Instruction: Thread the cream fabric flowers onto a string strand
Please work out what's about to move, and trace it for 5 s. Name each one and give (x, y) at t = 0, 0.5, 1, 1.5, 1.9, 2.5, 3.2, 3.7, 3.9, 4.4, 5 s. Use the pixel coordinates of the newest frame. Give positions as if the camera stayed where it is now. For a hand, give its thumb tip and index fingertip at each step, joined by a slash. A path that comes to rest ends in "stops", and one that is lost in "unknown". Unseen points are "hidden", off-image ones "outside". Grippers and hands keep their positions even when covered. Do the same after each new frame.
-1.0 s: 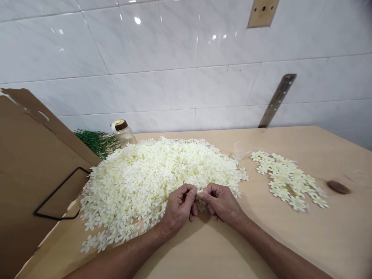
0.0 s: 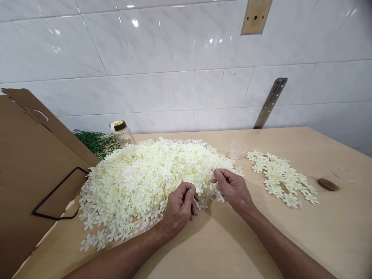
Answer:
right hand: (217, 173)/(213, 176) (199, 192)/(194, 193) (200, 191)/(201, 200) (200, 192)/(204, 201) (198, 194)/(200, 199) (211, 177)/(211, 187) (208, 182)/(204, 186) (199, 193)/(200, 199) (199, 194)/(200, 199) (198, 195)/(199, 199) (198, 197)/(205, 203)

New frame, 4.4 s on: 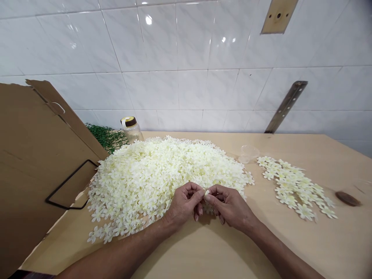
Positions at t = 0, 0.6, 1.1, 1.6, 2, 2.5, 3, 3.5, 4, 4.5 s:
right hand: (206, 196)/(207, 201) (207, 198)/(213, 205) (214, 190)/(214, 198) (218, 183)/(220, 192) (220, 183)/(218, 182) (209, 195)/(207, 200) (207, 196)/(209, 202) (207, 196)/(206, 199) (208, 195)/(215, 204) (209, 195)/(216, 203)

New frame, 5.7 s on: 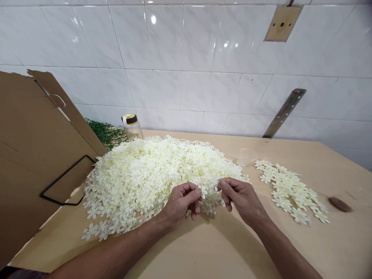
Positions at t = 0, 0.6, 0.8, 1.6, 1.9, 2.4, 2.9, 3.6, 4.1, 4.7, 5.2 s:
left hand: (203, 190)/(200, 198) (203, 194)/(202, 200) (203, 193)/(202, 199) (206, 193)/(201, 196) (205, 193)/(200, 198) (205, 192)/(204, 197) (205, 191)/(202, 196) (202, 188)/(200, 195) (202, 188)/(201, 195) (201, 188)/(202, 190) (203, 191)/(201, 196)
right hand: (221, 182)/(219, 192) (224, 180)/(225, 194) (224, 180)/(228, 195) unknown

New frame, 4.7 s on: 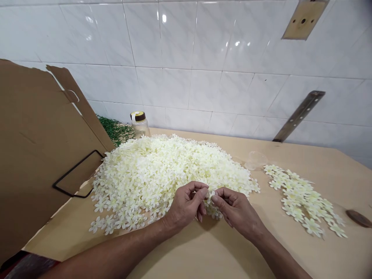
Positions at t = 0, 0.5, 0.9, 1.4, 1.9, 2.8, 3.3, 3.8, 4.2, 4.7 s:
left hand: (208, 190)/(209, 193) (211, 193)/(207, 198) (210, 194)/(208, 200) (212, 194)/(209, 202) (208, 189)/(205, 197) (208, 189)/(208, 196) (208, 194)/(207, 198) (211, 192)/(209, 199) (211, 193)/(210, 200) (208, 199)/(210, 195)
right hand: (213, 197)/(215, 206) (212, 197)/(208, 200) (211, 200)/(217, 210) (210, 202)/(216, 212) (225, 190)/(223, 200) (222, 191)/(216, 187) (211, 198)/(212, 207) (211, 199)/(219, 209) (214, 198)/(220, 209) (216, 198)/(216, 207)

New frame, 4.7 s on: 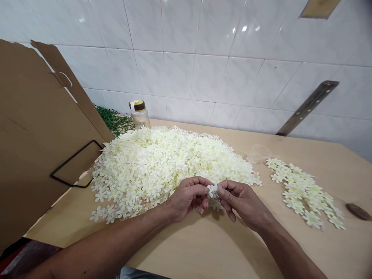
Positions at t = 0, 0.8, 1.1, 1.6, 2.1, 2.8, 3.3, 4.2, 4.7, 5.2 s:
left hand: (210, 191)/(212, 187) (215, 187)/(212, 191) (216, 188)/(211, 191) (213, 185)/(211, 191) (214, 186)/(211, 193) (211, 178)/(207, 187) (220, 175)/(215, 164) (258, 248)/(260, 254) (258, 246)/(260, 252) (256, 243)/(257, 248)
right hand: (218, 190)/(217, 198) (234, 177)/(230, 175) (218, 191)/(211, 193) (218, 190)/(220, 199) (217, 189)/(225, 206) (236, 175)/(236, 188) (244, 172)/(241, 162) (274, 178)/(274, 177) (277, 173)/(278, 171) (273, 168)/(268, 168)

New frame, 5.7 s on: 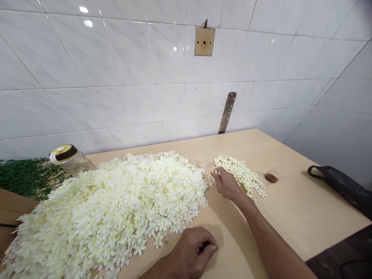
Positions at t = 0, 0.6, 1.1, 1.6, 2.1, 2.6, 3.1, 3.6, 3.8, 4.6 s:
single cream fabric flower: (216, 171) (212, 173) (207, 174) (205, 179) (199, 173) (183, 164) (191, 172) (182, 182) (184, 185) (178, 185)
right hand: (213, 173)/(217, 179) (214, 170)/(210, 177) (210, 172)/(206, 172) (208, 176)/(207, 184) (201, 168)/(200, 175) (185, 162)/(181, 159) (190, 165)/(189, 169) (180, 184)/(176, 184) (181, 188)/(184, 189) (180, 188)/(175, 179)

